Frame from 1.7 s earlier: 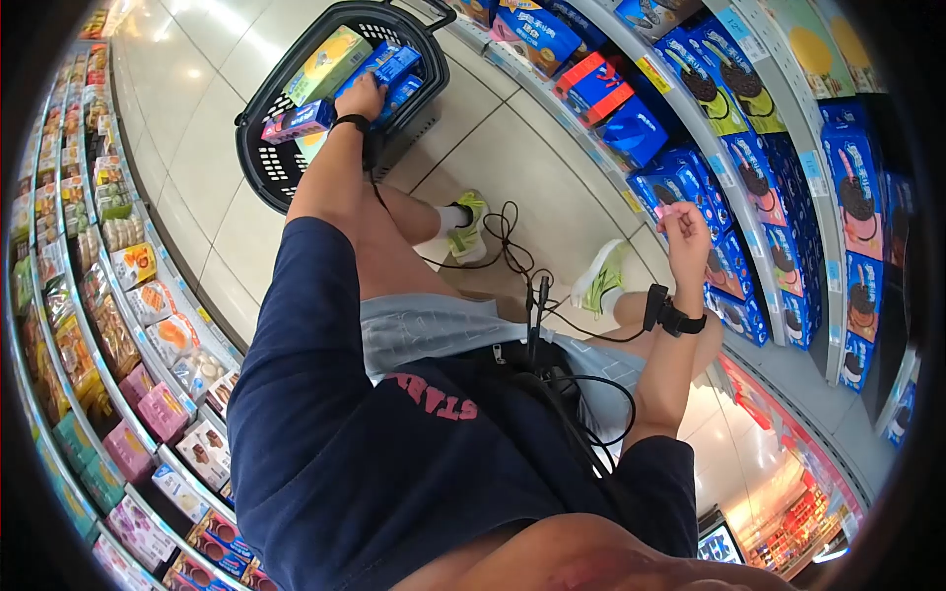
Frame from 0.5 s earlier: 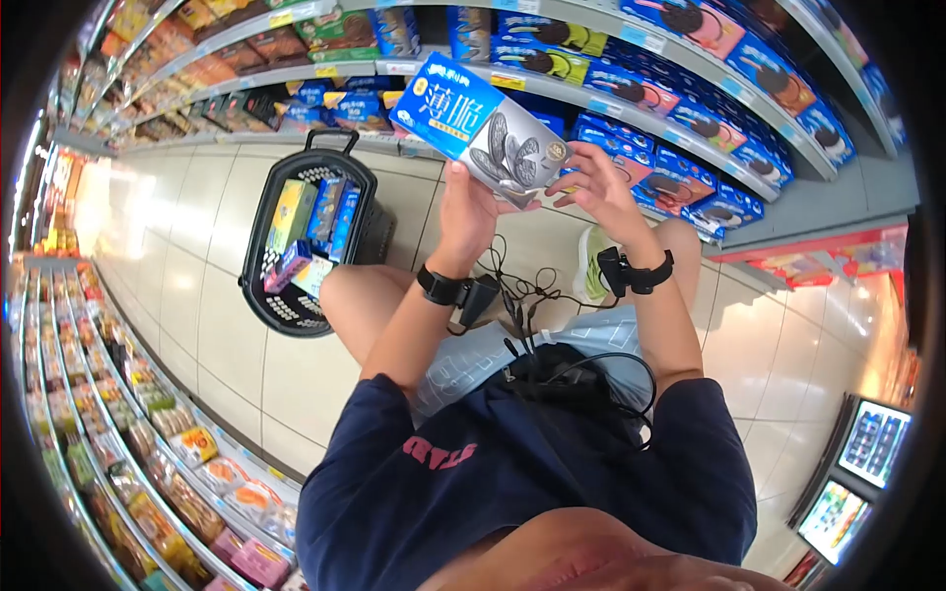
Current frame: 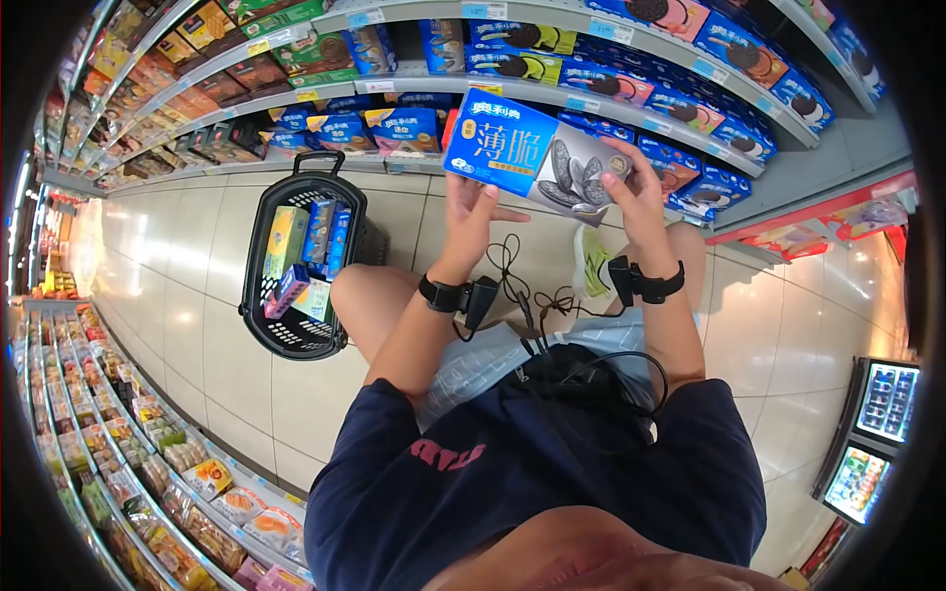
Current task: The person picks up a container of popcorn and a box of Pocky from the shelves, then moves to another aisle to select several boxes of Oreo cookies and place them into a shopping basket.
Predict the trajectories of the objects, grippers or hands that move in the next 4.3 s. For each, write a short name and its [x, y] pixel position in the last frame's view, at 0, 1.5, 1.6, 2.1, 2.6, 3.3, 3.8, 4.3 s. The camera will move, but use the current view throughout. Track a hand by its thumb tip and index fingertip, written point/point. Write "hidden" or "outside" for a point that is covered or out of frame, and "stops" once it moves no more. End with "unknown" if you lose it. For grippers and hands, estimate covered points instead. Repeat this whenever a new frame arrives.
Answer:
blue and silver Oreo Thins box: [538, 155] [591, 170] [588, 170] [543, 151] [526, 145] [561, 185] [529, 185] [520, 165]
left hand: [492, 179]/[473, 145] [551, 193]/[516, 124] [547, 189]/[513, 122] [505, 163]/[467, 118] [489, 162]/[446, 123] [518, 189]/[507, 166] [493, 169]/[473, 135] [489, 164]/[505, 148]
right hand: [600, 174]/[604, 142] [652, 183]/[661, 154] [650, 182]/[658, 154] [633, 177]/[633, 150] [613, 183]/[604, 157] [609, 196]/[640, 156] [576, 220]/[596, 190] [562, 213]/[556, 172]

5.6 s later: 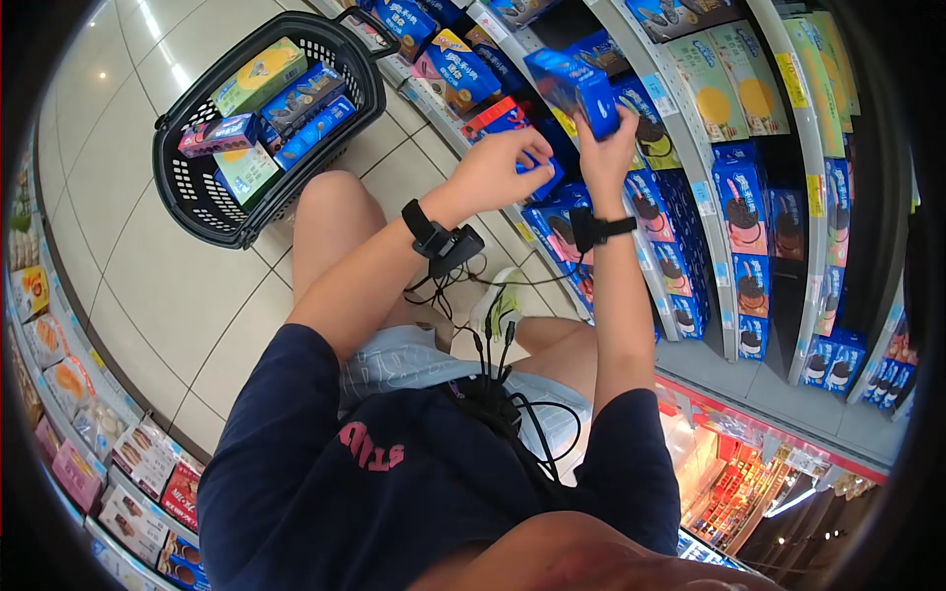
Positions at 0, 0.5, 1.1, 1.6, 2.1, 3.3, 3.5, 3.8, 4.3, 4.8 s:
blue and silver Oreo Thins box: [573, 89] [557, 35] [555, 22] [554, 25] [555, 14] [576, 31] stops
left hand: [548, 172]/[544, 150] [554, 170]/[552, 152] [573, 149]/[571, 130] [562, 142]/[559, 124] [552, 129]/[550, 112] [533, 112]/[528, 97] [533, 112]/[531, 97] [529, 109]/[527, 93] [536, 116]/[536, 95] [533, 129]/[537, 117]
right hand: [579, 118]/[611, 109] [557, 60]/[583, 48] [561, 28]/[592, 16] [580, 21]/[591, 14] [512, 34]/[511, 18] [529, 39]/[537, 35] [522, 40]/[529, 32] outside/[530, 7] outside outside

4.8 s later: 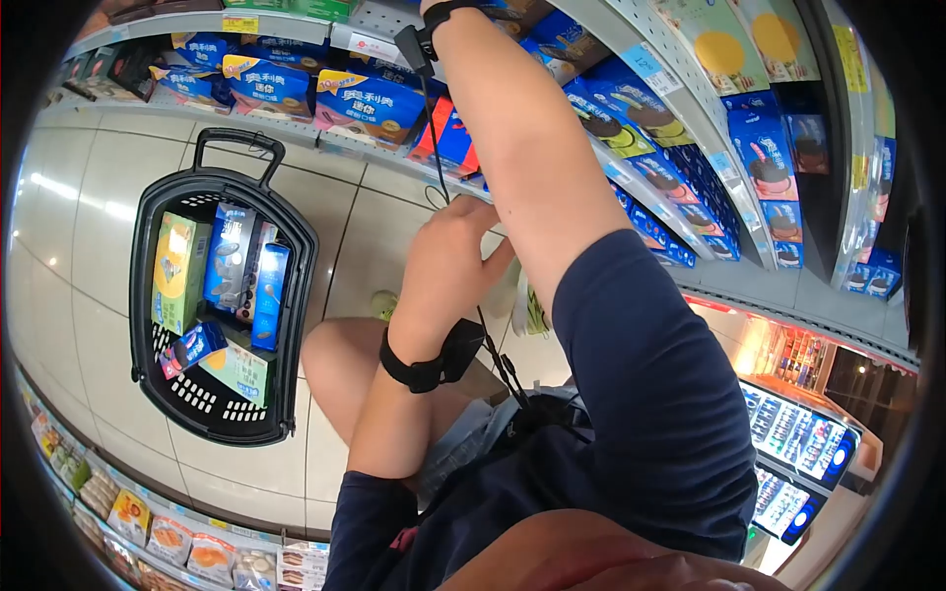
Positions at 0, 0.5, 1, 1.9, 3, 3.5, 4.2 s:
blue and silver Oreo Thins box: hidden outside outside [395, 8] stops
left hand: [511, 239]/[507, 212] [506, 259]/[500, 237] [502, 268]/[493, 244] [494, 272]/[480, 237] [485, 277]/[477, 239] [493, 277]/[480, 238] [510, 281]/[497, 242]
right hand: outside outside [404, 7]/outside [450, 60]/[471, 29] [663, 141]/[688, 137] [653, 129]/[674, 129] [644, 137]/[659, 131]

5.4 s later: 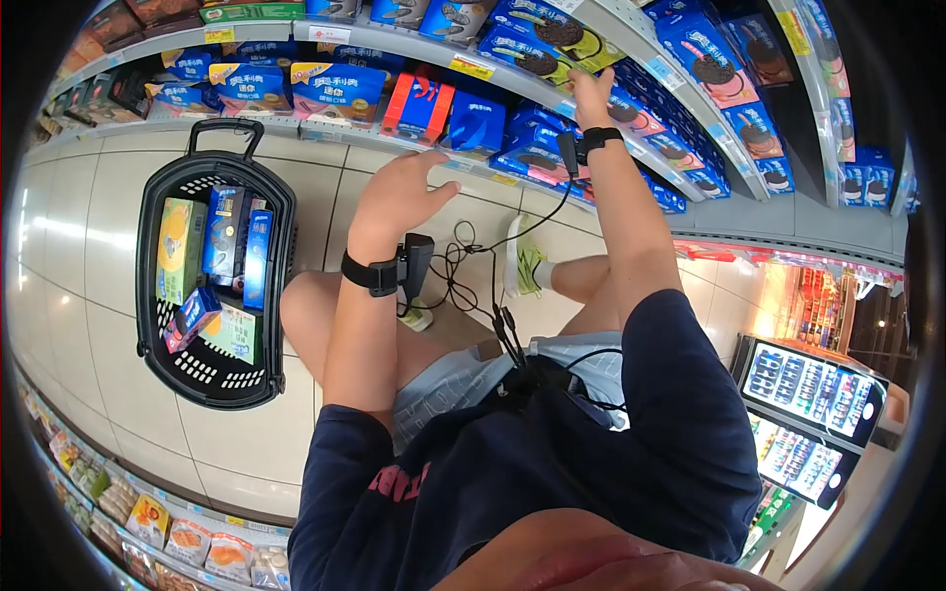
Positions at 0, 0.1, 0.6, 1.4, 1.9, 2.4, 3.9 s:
left hand: [456, 186]/[442, 159] [459, 186]/[446, 159] [463, 187]/[449, 159] [490, 188]/[480, 160] [577, 220]/[578, 202] [567, 203]/[564, 200] [548, 181]/[547, 183]
right hand: [569, 70]/[596, 61] [565, 69]/[596, 59] [559, 66]/[591, 56] [666, 169]/[669, 159] [791, 359]/[793, 353] [743, 245]/[736, 239] [723, 177]/[731, 189]

